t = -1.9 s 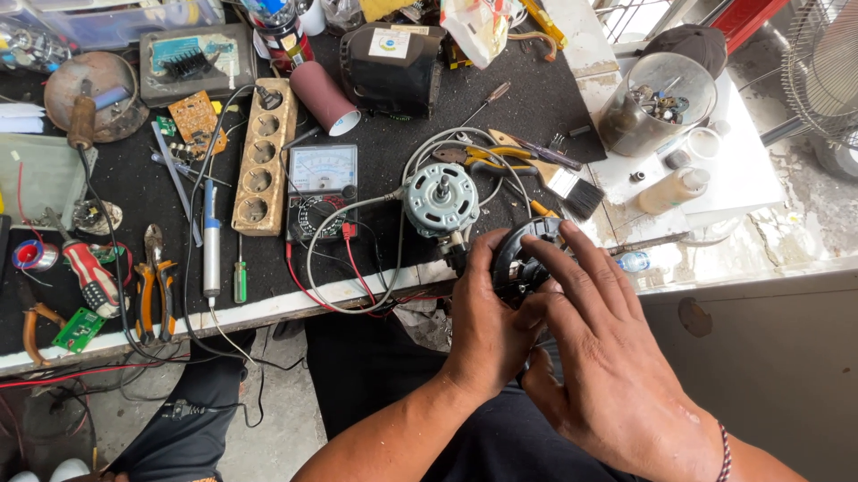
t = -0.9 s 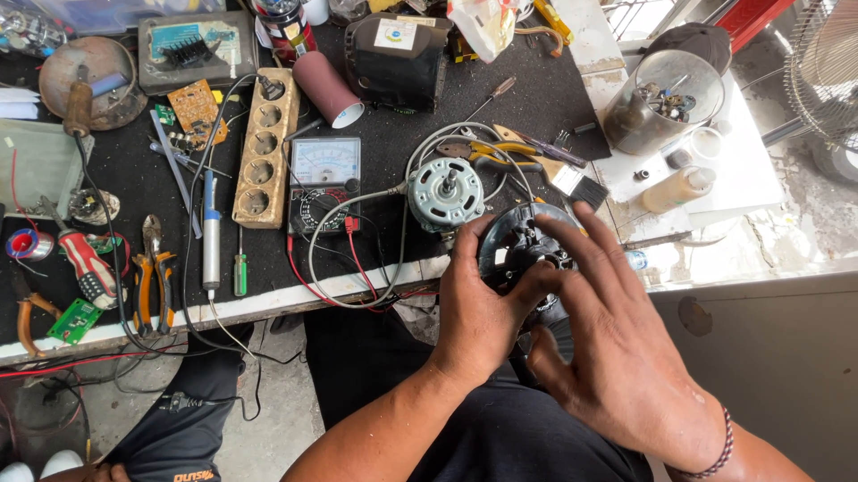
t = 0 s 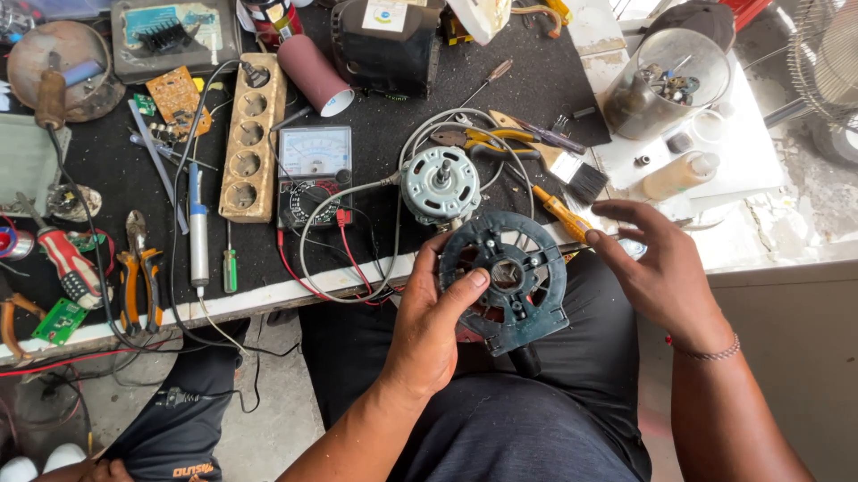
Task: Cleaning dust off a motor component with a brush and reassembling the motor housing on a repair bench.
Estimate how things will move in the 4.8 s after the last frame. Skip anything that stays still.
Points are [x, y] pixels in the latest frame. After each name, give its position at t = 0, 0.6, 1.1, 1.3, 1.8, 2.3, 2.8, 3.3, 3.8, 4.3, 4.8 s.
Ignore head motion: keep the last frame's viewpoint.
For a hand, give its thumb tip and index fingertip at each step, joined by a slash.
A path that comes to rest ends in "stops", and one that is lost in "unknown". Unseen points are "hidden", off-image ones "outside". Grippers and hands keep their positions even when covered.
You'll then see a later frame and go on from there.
round black plastic motor cover: [504, 278] [493, 290] [486, 288] [483, 288] [463, 297] [457, 297] [456, 298] [459, 293] [453, 284] [460, 266] [463, 261]
wooden-handled paintbrush: [554, 158] [554, 158] [554, 158] [554, 158] [554, 158] [554, 151] [564, 147] [663, 122] [622, 221] [595, 308] [582, 304]
left hand: [480, 275]/[466, 233] [483, 290]/[463, 245] [475, 292]/[456, 251] [472, 293]/[451, 249] [451, 301]/[433, 261] [444, 303]/[424, 260] [444, 304]/[426, 264] [446, 296]/[428, 257] [442, 288]/[424, 252] [452, 269]/[422, 242] [449, 266]/[420, 232]
right hand: [596, 232]/[593, 213] [593, 231]/[599, 214] [577, 245]/[572, 231] [590, 214]/[591, 200] [548, 162]/[555, 147] [542, 154]/[544, 148] [553, 160]/[569, 160] [632, 135]/[649, 118] [580, 220]/[593, 211] [539, 278]/[529, 252] [524, 274]/[523, 257]

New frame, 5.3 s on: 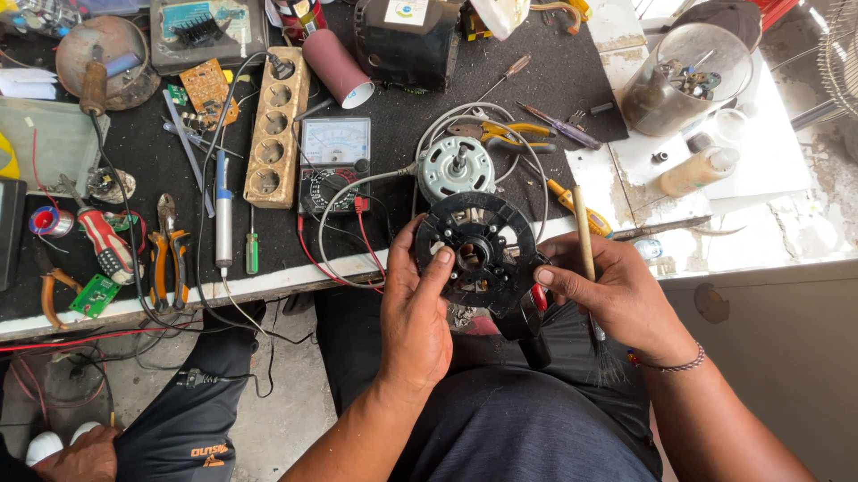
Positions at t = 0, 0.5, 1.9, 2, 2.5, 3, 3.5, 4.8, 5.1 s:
round black plastic motor cover: [476, 252] [473, 259] [407, 293] [404, 292] [417, 273] [423, 272] [426, 274] [455, 276] [450, 284]
wooden-handled paintbrush: [589, 272] [578, 274] [571, 259] [571, 251] [555, 283] [529, 352] [567, 253] [490, 284] [498, 222]
left hand: [446, 249]/[423, 216] [444, 241]/[427, 224] [357, 277]/[381, 194] [352, 276]/[381, 191] [374, 265]/[400, 173] [380, 263]/[404, 175] [381, 257]/[412, 174] [427, 267]/[452, 182] [427, 267]/[460, 183]
right hand: [538, 272]/[539, 254] [536, 280]/[537, 261] [598, 246]/[548, 235] [644, 216]/[578, 209] [567, 308]/[561, 272] [541, 382]/[514, 361] [565, 274]/[552, 265] [505, 315]/[488, 312] [531, 256]/[531, 225]

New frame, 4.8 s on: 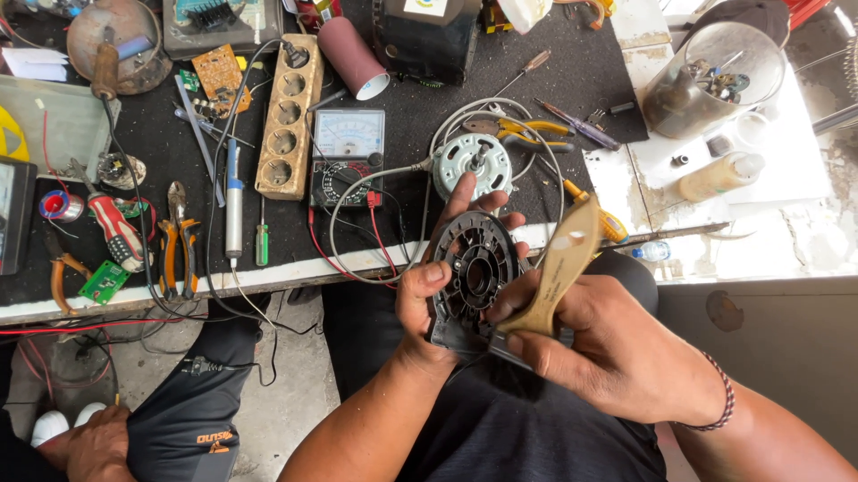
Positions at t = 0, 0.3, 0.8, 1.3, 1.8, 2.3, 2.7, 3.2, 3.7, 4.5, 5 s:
round black plastic motor cover: [473, 278] [469, 287] [473, 279] [489, 308] [487, 301] [478, 295] [476, 294] [476, 287] [439, 296] [428, 290] [433, 276]
wooden-handled paintbrush: [539, 305] [590, 251] [554, 279] [643, 239] [614, 317] [639, 236] [630, 261] [629, 279] [693, 135] [587, 146] [587, 146]
left hand: [446, 269]/[473, 181] [447, 269]/[481, 183] [443, 270]/[478, 187] [464, 288]/[505, 201] [460, 275]/[509, 201] [450, 276]/[493, 191] [444, 276]/[489, 186] [442, 272]/[488, 182] [403, 277]/[434, 192] [393, 273]/[402, 196] [395, 274]/[388, 196]
right hand: [530, 324]/[510, 319] [557, 263]/[557, 231] [527, 284]/[521, 262] [590, 250]/[582, 245] [559, 310]/[532, 290] [571, 272]/[555, 262] [577, 278]/[570, 266] [583, 302]/[575, 285] [668, 151]/[668, 130] [566, 203]/[572, 188] [484, 353]/[480, 335]

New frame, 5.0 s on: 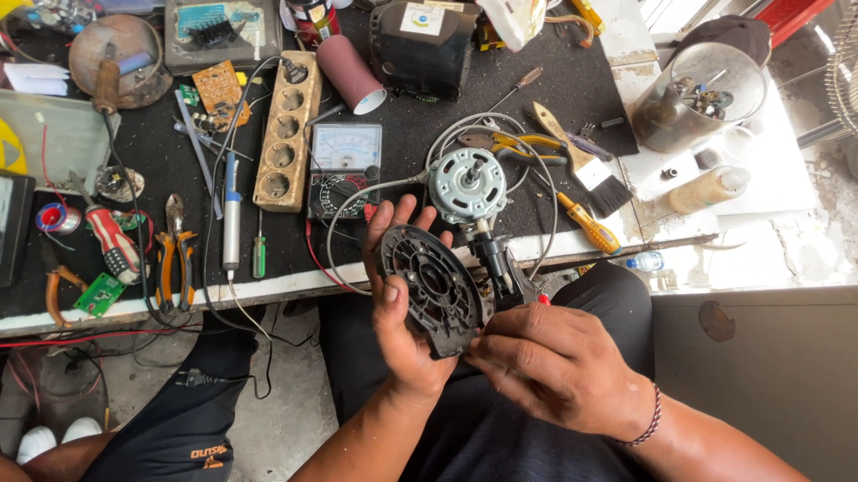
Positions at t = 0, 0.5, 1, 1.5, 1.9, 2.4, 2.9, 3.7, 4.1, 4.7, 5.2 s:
round black plastic motor cover: [432, 288] [484, 193] [480, 179] [472, 178] [468, 182] [467, 185] [469, 184] [461, 182] [459, 180] [464, 182] [480, 180]
yellow-handled screwdriver: [585, 222] [585, 222] [585, 222] [585, 222] [585, 222] [585, 222] [586, 217] [681, 195] [529, 176] [488, 153] [506, 167]
left hand: [394, 286]/[386, 210] [430, 227]/[404, 167] [437, 203]/[421, 133] [428, 192]/[429, 127] [427, 194]/[434, 130] [429, 193]/[436, 134] [442, 222]/[392, 159] [473, 268]/[384, 171] [470, 266]/[385, 164] [460, 250]/[391, 152] [456, 244]/[387, 151]
right hand: [482, 364]/[478, 346] [527, 263]/[551, 254] [510, 242]/[511, 237] [510, 247]/[489, 239] [508, 259]/[482, 244] [527, 259]/[496, 249] [592, 234]/[604, 210] [701, 192]/[705, 178] [538, 193]/[542, 164] [514, 193]/[517, 171] [537, 196]/[542, 173]

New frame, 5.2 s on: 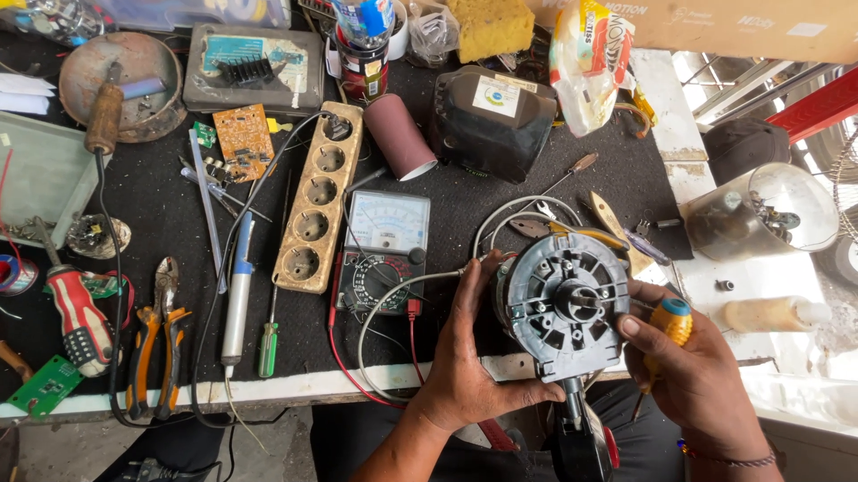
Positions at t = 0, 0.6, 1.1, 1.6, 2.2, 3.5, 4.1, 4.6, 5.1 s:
round black plastic motor cover: [568, 304] [570, 307] [559, 304] [556, 307] [556, 314] [556, 312] [555, 311] [555, 313] [557, 321]
yellow-handled screwdriver: [662, 340] [666, 336] [655, 332] [666, 332] [783, 256] [684, 251] [684, 253] [650, 262] [643, 280]
silver fan motor with black neck: [556, 305] [555, 306] [556, 305] [558, 310] [559, 315] [557, 314] [556, 313] [556, 315] [560, 323]
left hand: [555, 398]/[472, 265] [554, 389]/[477, 264] [557, 396]/[482, 268] [559, 407]/[492, 281] [558, 408]/[483, 283] [556, 395]/[490, 282] [555, 396]/[491, 283] [553, 402]/[490, 286] [577, 390]/[483, 261]
right hand: [626, 325]/[623, 291] [631, 324]/[628, 290] [618, 318]/[612, 286] [626, 315]/[615, 273] [779, 262]/outside [673, 239]/[763, 209] [662, 248]/[760, 210] [629, 275]/[690, 200] [625, 289]/[667, 215]

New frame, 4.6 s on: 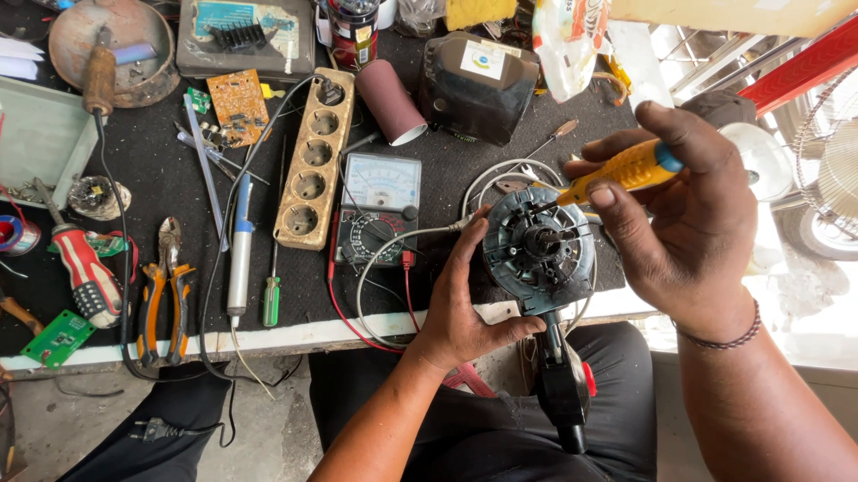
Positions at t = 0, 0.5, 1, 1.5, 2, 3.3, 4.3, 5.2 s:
round black plastic motor cover: [539, 246] [540, 249] [555, 251] stops
yellow-handled screwdriver: [617, 174] [608, 184] [613, 180] [611, 175] [603, 177] [634, 181] [665, 156] [621, 280]
silver fan motor with black neck: [540, 250] [545, 254] [551, 259] [550, 257] [552, 256] [552, 257] [549, 255] [558, 254]
left hand: [538, 326]/[481, 225] [559, 308]/[475, 198] [576, 296]/[529, 187] [575, 293]/[526, 186] [576, 292]/[527, 185] [575, 290]/[529, 188] [574, 290]/[530, 185] [564, 317]/[538, 181]
right hand: [601, 193]/[650, 121] [597, 204]/[631, 132] [629, 192]/[625, 113] [622, 189]/[632, 100] [597, 192]/[607, 104] [611, 191]/[629, 94] [638, 164]/[705, 73] [574, 280]/[578, 242]

